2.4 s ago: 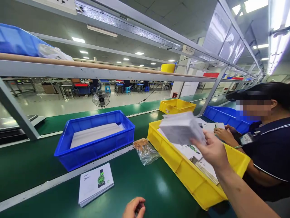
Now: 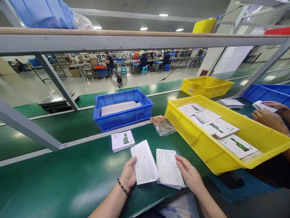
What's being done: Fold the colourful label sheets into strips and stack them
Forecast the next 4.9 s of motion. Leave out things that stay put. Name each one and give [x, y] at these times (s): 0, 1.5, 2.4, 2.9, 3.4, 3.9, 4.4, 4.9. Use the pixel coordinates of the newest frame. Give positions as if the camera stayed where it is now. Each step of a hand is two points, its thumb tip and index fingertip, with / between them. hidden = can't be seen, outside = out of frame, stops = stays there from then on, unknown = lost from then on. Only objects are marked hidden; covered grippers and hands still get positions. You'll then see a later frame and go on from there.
stack of white cards with printed text: [169, 168] [168, 159] stops
small bunch of watch-picture cards: [144, 162] [130, 155] [120, 150] [118, 151] [118, 153] [119, 151] [119, 153] [122, 154]
left hand: [138, 158]/[141, 155] [117, 158]/[126, 152] [106, 153]/[117, 145] [100, 155]/[118, 145] [111, 155]/[120, 148] [101, 154]/[117, 145] stops
right hand: [176, 162]/[172, 158] [141, 162]/[140, 165] [136, 158]/[136, 157] [145, 146]/[147, 145] [134, 153]/[134, 156] [139, 156]/[140, 156] [144, 145]/[145, 144] [137, 151]/[137, 153]

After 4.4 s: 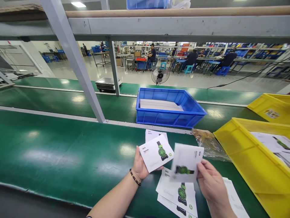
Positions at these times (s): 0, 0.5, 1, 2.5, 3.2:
small bunch of watch-picture cards: [156, 153] [159, 156] [159, 155] [177, 193] [176, 197]
left hand: [139, 146]/[156, 145] [140, 145]/[158, 145] [146, 147]/[157, 147] [162, 162]/[160, 158] [176, 188]/[170, 175]
right hand: [195, 162]/[192, 159] [180, 162]/[176, 164] [184, 172]/[180, 171] [193, 206]/[193, 193] [194, 209]/[188, 192]

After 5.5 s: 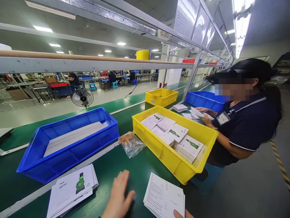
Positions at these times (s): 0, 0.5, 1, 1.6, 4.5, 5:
stack of white cards with printed text: hidden [178, 131] [173, 136] stops
stack of watch-picture cards: [72, 195] [74, 190] [97, 190] [106, 200] [177, 128] [178, 124]
left hand: [128, 191]/[126, 173] [69, 175]/[64, 171] [84, 188]/[81, 179] [87, 200]/[85, 193] unknown

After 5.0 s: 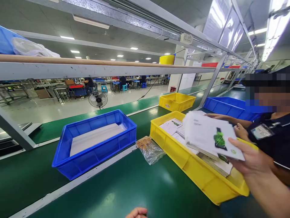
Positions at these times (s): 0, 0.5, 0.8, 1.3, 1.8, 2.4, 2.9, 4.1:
stack of white cards with printed text: [205, 149] [205, 149] [203, 146] [203, 138] [202, 130] outside [132, 213] outside
stack of watch-picture cards: [212, 135] [133, 202] [116, 180] [112, 177] stops
right hand: [222, 139]/[217, 135] [157, 207]/[153, 190] [203, 157]/[200, 138] unknown

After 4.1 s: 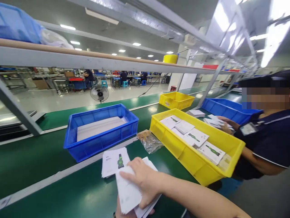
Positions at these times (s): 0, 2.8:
stack of white cards with printed text: [135, 189] [198, 134]
right hand: [142, 206]/[119, 171] [204, 130]/[205, 130]

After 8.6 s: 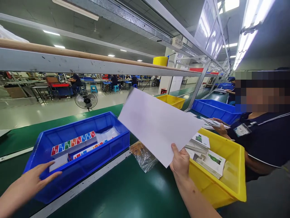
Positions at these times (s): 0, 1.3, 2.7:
large white paper sheet: [159, 124] hidden [134, 126]
blue plastic bin: [79, 154] [86, 146] [78, 149]

